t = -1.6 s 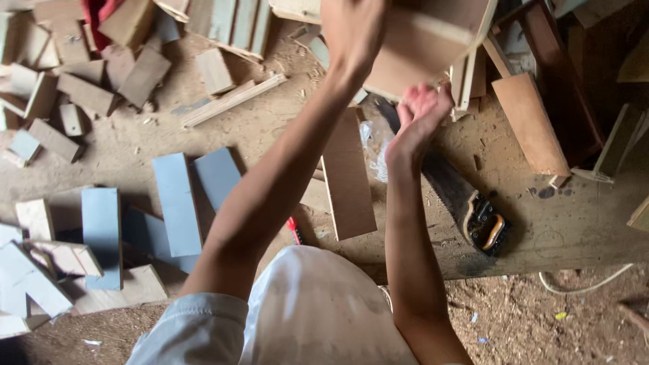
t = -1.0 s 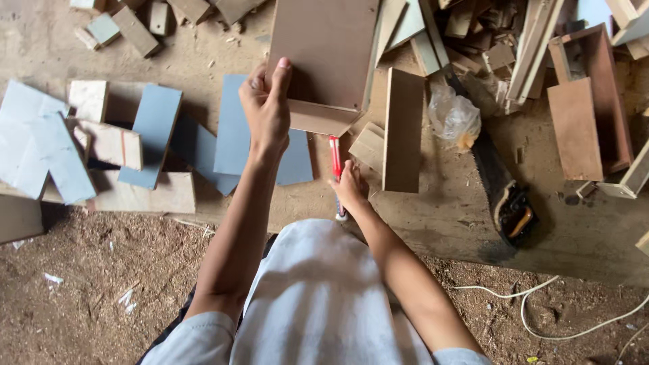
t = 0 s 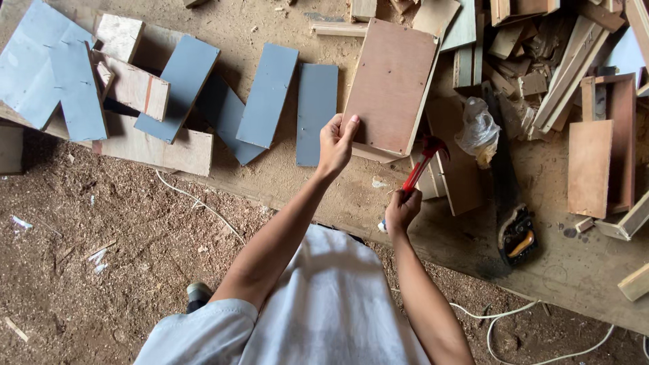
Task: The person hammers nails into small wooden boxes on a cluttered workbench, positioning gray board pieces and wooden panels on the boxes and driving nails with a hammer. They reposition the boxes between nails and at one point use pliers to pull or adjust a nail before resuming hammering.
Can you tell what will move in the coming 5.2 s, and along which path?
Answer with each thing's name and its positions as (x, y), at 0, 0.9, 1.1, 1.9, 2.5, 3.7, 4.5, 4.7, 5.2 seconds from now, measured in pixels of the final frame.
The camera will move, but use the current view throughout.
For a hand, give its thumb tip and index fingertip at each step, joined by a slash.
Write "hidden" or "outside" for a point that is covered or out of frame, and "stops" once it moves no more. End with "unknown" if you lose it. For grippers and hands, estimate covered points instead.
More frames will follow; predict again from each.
red claw hammer: (416, 174) (414, 123) (415, 123) (453, 96) (513, 79) (545, 104) (497, 93) (494, 88) (496, 84)
gray rectangular board with nails: (316, 114) (316, 114) (308, 101) (363, 39) (405, 77) (401, 80) (378, 71) (379, 67) (382, 66)
left hand: (354, 119)/(357, 127) (311, 127)/(275, 115) (304, 129)/(292, 122) (333, 63)/(329, 53) (370, 66)/(384, 46) (496, 95)/(487, 26) (457, 109)/(454, 45) (455, 106)/(454, 40) (460, 103)/(459, 39)
right hand: (400, 186)/(404, 190) (387, 143)/(391, 144) (390, 145)/(394, 146) (414, 118)/(416, 123) (462, 101)/(478, 94) (512, 122)/(520, 123) (483, 113)/(485, 120) (477, 114)/(478, 119) (479, 109)/(476, 113)

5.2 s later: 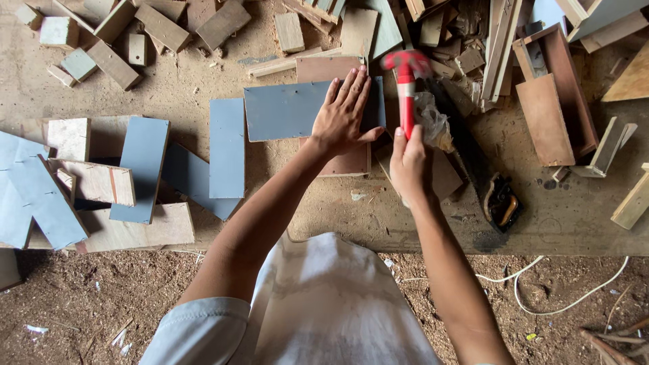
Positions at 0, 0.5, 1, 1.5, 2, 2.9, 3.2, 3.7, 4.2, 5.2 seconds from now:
red claw hammer: (407, 109) (409, 109) (417, 100) (404, 103) (420, 103) (415, 103) (407, 108) (415, 105) (390, 113) (404, 109)
left hand: (385, 130)/(366, 76) (385, 134)/(365, 79) (384, 131)/(364, 76) (383, 131)/(364, 75) (384, 130)/(364, 75) (383, 131)/(361, 76) (382, 131)/(360, 76) (381, 130)/(359, 77) (381, 131)/(359, 77) (377, 130)/(353, 87)
right hand: (402, 131)/(403, 133) (405, 130)/(406, 130) (409, 123)/(410, 126) (400, 126)/(402, 132) (405, 123)/(407, 119) (405, 125)/(405, 127) (403, 128)/(403, 134) (401, 128)/(399, 130) (391, 130)/(392, 137) (393, 128)/(396, 134)

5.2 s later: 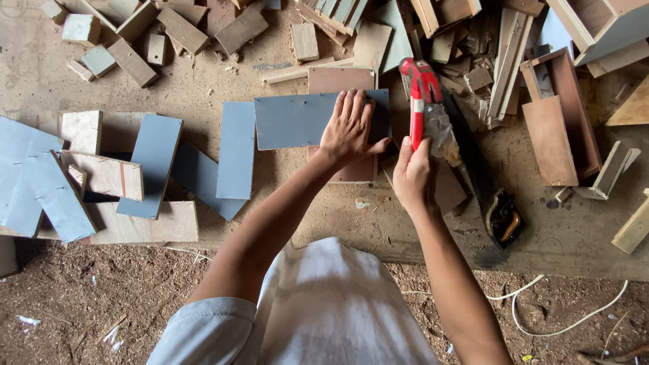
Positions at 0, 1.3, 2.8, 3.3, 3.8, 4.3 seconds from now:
red claw hammer: (417, 122) (402, 126) (384, 128) (387, 119) (377, 120) (378, 120)
gray rectangular board with nails: (321, 120) (322, 120) (310, 134) (307, 135) (311, 129) (316, 123)
left hand: (389, 141)/(367, 98) (384, 131)/(366, 101) (353, 180)/(343, 172) (292, 141)/(291, 141) (305, 156)/(306, 161) (313, 140)/(309, 143)
right hand: (405, 139)/(407, 146) (403, 142)/(403, 151) (379, 141)/(383, 155) (372, 137)/(382, 144) (361, 146)/(372, 144) (362, 147)/(374, 145)

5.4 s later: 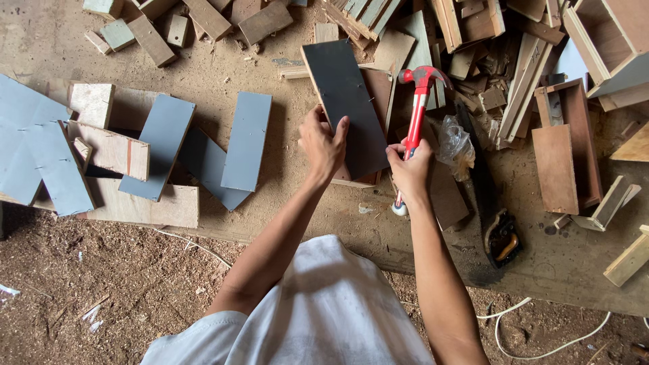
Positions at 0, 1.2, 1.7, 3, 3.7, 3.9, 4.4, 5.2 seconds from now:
red claw hammer: (416, 124) (436, 128) (451, 123) (458, 116) (454, 118) (453, 119) (445, 122) (449, 107)
gray rectangular board with nails: (348, 109) (356, 125) (361, 119) (359, 126) (360, 125) (359, 125) (357, 125) (352, 119)
left hand: (346, 119)/(325, 110) (369, 118)/(370, 98) (395, 122)/(388, 89) (398, 83)/(396, 84) (399, 84)/(404, 85) (398, 84)/(403, 84) (395, 83)/(402, 85) (380, 120)/(378, 101)
right hand: (388, 149)/(402, 142) (425, 142)/(424, 149) (446, 131)/(436, 140) (450, 127)/(438, 133) (444, 129)/(430, 137) (444, 130)/(430, 140) (443, 128)/(437, 141) (442, 121)/(443, 130)

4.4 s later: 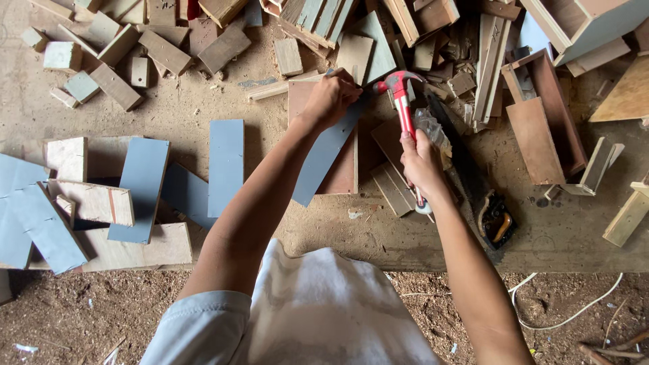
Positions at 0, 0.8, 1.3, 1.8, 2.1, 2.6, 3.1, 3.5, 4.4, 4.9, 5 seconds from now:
red claw hammer: (407, 125) (405, 111) (400, 119) (408, 117) (389, 124) (404, 113) (427, 97) (428, 77) (426, 92) (416, 119) (422, 117)
left hand: (353, 94)/(360, 94) (340, 136)/(338, 115) (336, 137)/(337, 116) (335, 137)/(336, 118) (335, 137)/(337, 119) (334, 136)/(337, 119) (334, 132)/(339, 119) (342, 123)/(349, 114) (343, 125)/(350, 117) (344, 134)/(345, 120) (343, 136)/(345, 124)
right hand: (406, 132)/(402, 144) (401, 127)/(405, 134) (400, 132)/(404, 136) (401, 132)/(403, 135) (391, 139)/(394, 144) (400, 127)/(397, 134) (431, 105)/(428, 119) (434, 70)/(449, 95) (430, 100)/(437, 111) (419, 129)/(427, 138) (418, 131)/(426, 138)

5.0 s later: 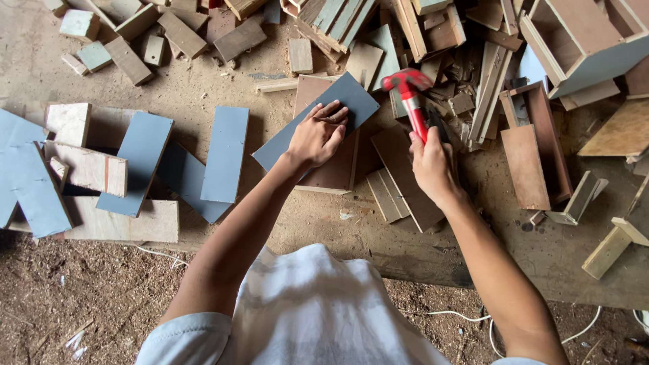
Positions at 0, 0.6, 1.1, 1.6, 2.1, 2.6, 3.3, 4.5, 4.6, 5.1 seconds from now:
red claw hammer: (417, 122) (406, 128) (430, 120) (419, 119) (427, 122) (412, 127) (425, 116) (433, 117) (409, 131) (404, 133)
right hand: (412, 134)/(419, 142) (403, 139)/(406, 144) (424, 129)/(419, 143) (410, 134)/(410, 146) (417, 135)/(413, 145) (415, 134)/(415, 147) (415, 129)/(413, 140) (418, 134)/(415, 139) (410, 139)/(409, 147) (406, 140)/(406, 152)

